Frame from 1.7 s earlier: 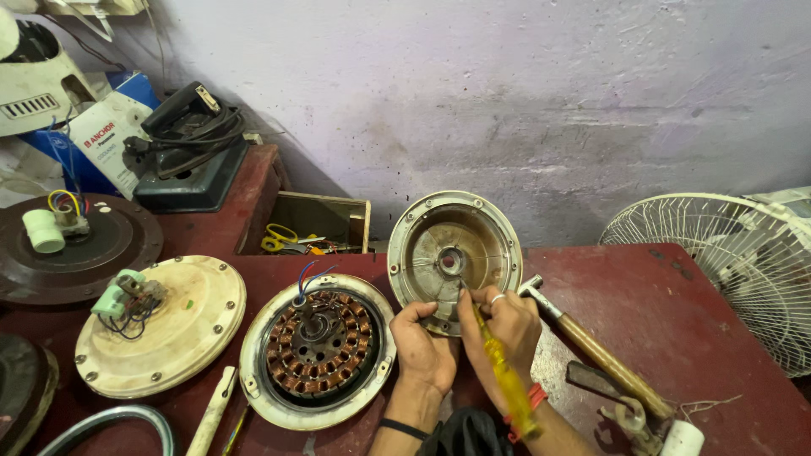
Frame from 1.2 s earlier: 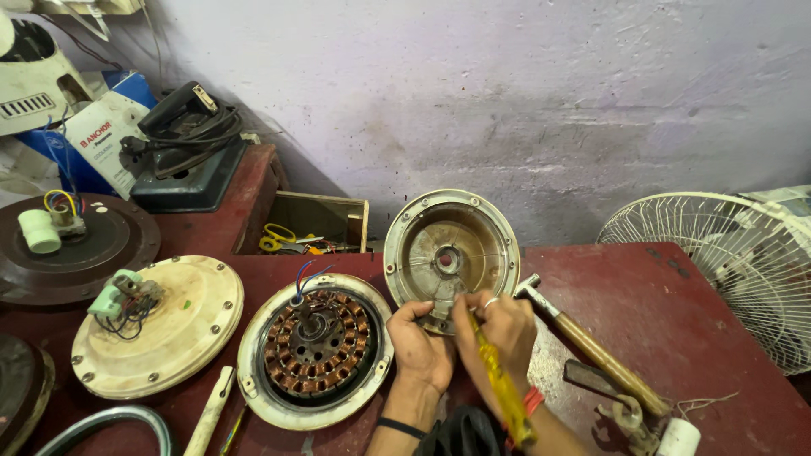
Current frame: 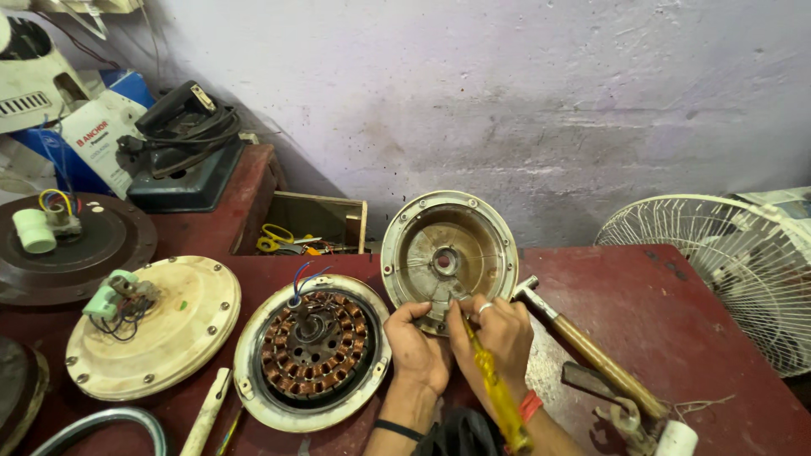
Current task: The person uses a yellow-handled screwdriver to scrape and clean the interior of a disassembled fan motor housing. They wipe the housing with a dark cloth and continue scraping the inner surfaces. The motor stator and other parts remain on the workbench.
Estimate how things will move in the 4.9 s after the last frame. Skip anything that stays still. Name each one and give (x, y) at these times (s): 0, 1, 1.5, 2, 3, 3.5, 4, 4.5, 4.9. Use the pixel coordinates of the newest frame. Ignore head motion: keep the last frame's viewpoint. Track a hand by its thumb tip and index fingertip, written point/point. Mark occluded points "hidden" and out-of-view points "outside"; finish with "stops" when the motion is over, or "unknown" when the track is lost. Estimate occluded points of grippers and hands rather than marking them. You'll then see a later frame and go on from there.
yellow-handled screwdriver: (494, 386) (511, 368) (511, 371) (506, 379) (510, 384) (515, 374) (522, 369) (516, 378) (522, 368)

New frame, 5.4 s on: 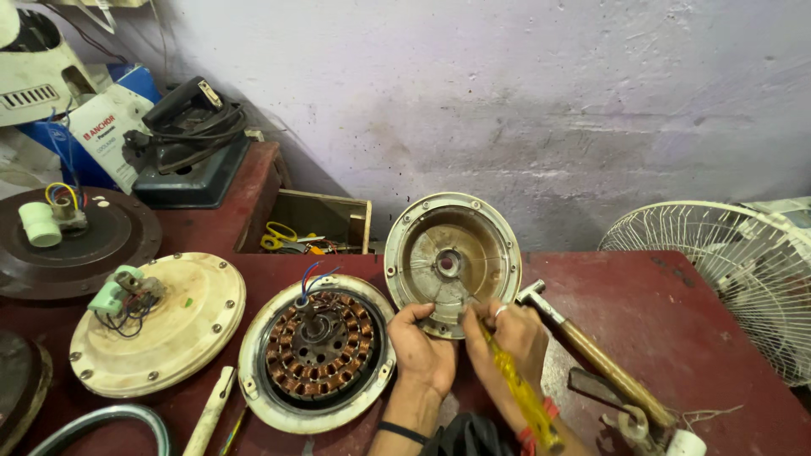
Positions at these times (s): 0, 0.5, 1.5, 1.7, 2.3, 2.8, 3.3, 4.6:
round metal fan motor housing cover: (452, 265) (452, 267) (455, 266) (447, 269) (437, 277) (465, 281) (468, 286) (476, 292)
yellow-handled screwdriver: (517, 385) (514, 389) (539, 376) (528, 387) (514, 421) outside hidden outside
dark cloth: (469, 437) (469, 437) (469, 437) (469, 437) (469, 437) (469, 437) outside (495, 373)
left hand: (424, 302)/(435, 292) (424, 302)/(434, 290) (429, 300)/(443, 281) (426, 304)/(440, 284) (422, 311)/(436, 291) (439, 317)/(449, 297) (433, 306)/(448, 293) (420, 303)/(454, 295)
right hand: (466, 309)/(474, 312) (464, 309)/(475, 317) (498, 289)/(502, 289) (514, 295)/(515, 288) (494, 311)/(495, 307) outside outside/(454, 444) (483, 355)/(489, 327)

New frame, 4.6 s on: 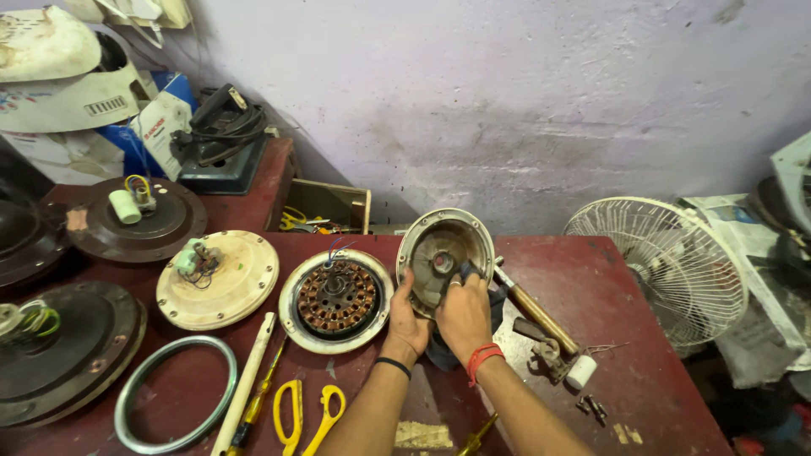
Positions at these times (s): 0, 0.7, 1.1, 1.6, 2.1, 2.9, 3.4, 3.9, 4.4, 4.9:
dark cloth: (459, 317) (440, 331) (447, 329) (453, 333) (432, 334) (451, 335) (448, 346) (441, 357) (433, 359) (424, 401)
left hand: (405, 267)/(430, 262) (409, 270)/(432, 267) (396, 268)/(428, 264) (390, 268)/(422, 259) (388, 267)/(425, 263) (394, 267)/(422, 260) (391, 270)/(422, 260) (394, 273)/(422, 264) (396, 272)/(426, 265) (405, 276)/(425, 269)
right hand: (448, 301)/(453, 283) (443, 311)/(447, 278) (452, 279)/(433, 258) (470, 289)/(464, 258) (430, 305)/(417, 271) (471, 294)/(459, 271) (466, 295)/(456, 269) (455, 314)/(450, 285) (444, 307)/(448, 281) (438, 412)/(420, 391)

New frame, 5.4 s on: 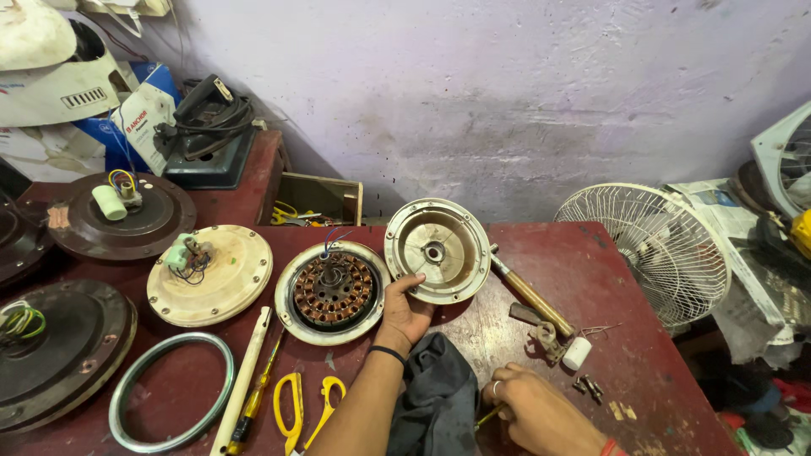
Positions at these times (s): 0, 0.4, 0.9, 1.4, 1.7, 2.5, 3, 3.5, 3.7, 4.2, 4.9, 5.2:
round metal fan motor housing cover: (437, 251) (434, 248) (437, 247) (439, 249) (444, 249) (424, 244) (430, 243) (426, 240) (424, 240) (429, 240) stops
yellow-handled screwdriver: (485, 418) (529, 353) (525, 380) (564, 382) (520, 405) (512, 301) (481, 323) (472, 325) (477, 326) (473, 333) (490, 320) (488, 322)
dark cloth: (433, 398) (450, 374) (436, 383) (453, 380) (445, 369) stops
left hand: (420, 275)/(422, 266) (424, 280)/(430, 273) (421, 284)/(423, 280) (425, 286)/(428, 275) (429, 285)/(432, 270) (430, 282)/(433, 264) (426, 275)/(433, 260) (426, 273)/(432, 261) (426, 273)/(431, 263) (429, 284)/(433, 278) stops
right hand: (513, 419)/(487, 405) (586, 364)/(563, 346) (575, 381)/(554, 373) (645, 380)/(606, 366) (607, 393)/(570, 377) (474, 277)/(471, 269) (451, 286)/(456, 275) (448, 292)/(450, 279) (448, 291)/(450, 279) (448, 290)/(448, 281) (460, 281)/(464, 271) (455, 283)/(456, 277)

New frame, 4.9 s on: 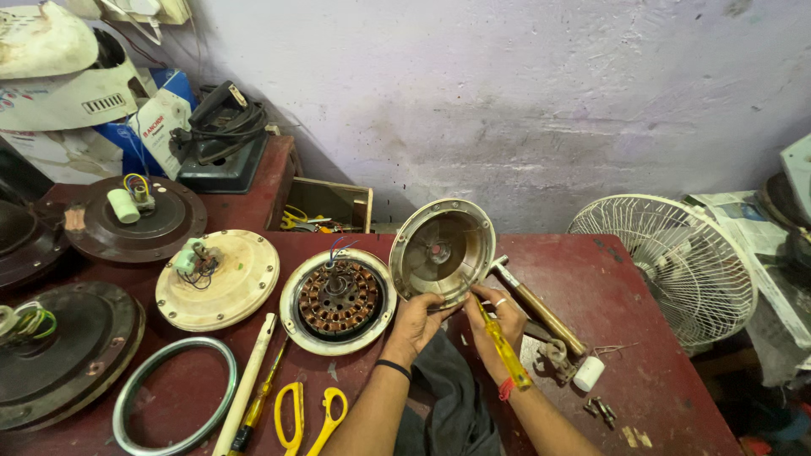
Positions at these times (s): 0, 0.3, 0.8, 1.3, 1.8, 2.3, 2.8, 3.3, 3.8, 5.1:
yellow-handled screwdriver: (499, 339) (497, 341) (496, 339) (498, 346) (493, 351) (480, 355) (489, 355) (478, 367) (469, 363) (482, 349)
right hand: (469, 295)/(473, 285) (463, 297)/(465, 291) (466, 300)/(465, 295) (469, 301)/(472, 299) (465, 301)/(473, 305) (466, 303)/(471, 304) (460, 303)/(468, 303) (449, 317)/(456, 312) (445, 314)/(451, 310) (462, 297)/(469, 302)

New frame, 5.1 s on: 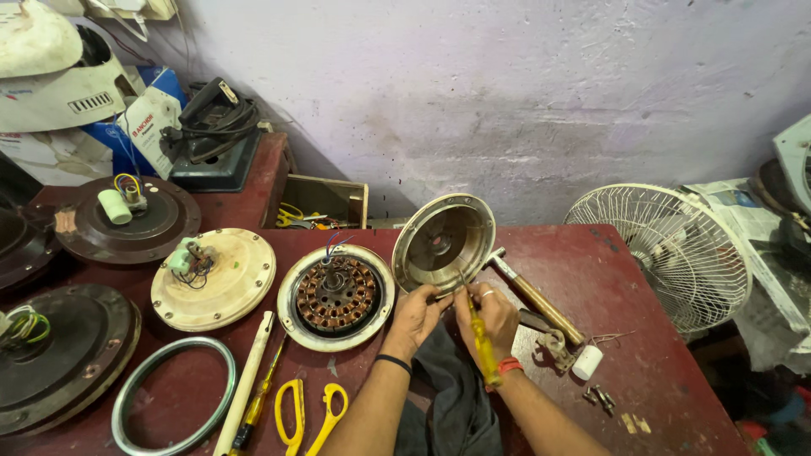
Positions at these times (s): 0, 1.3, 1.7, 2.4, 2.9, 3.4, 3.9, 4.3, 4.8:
right hand: (462, 288)/(468, 293) (448, 296)/(449, 298) (446, 299)/(451, 304) (450, 298)/(450, 299) stops

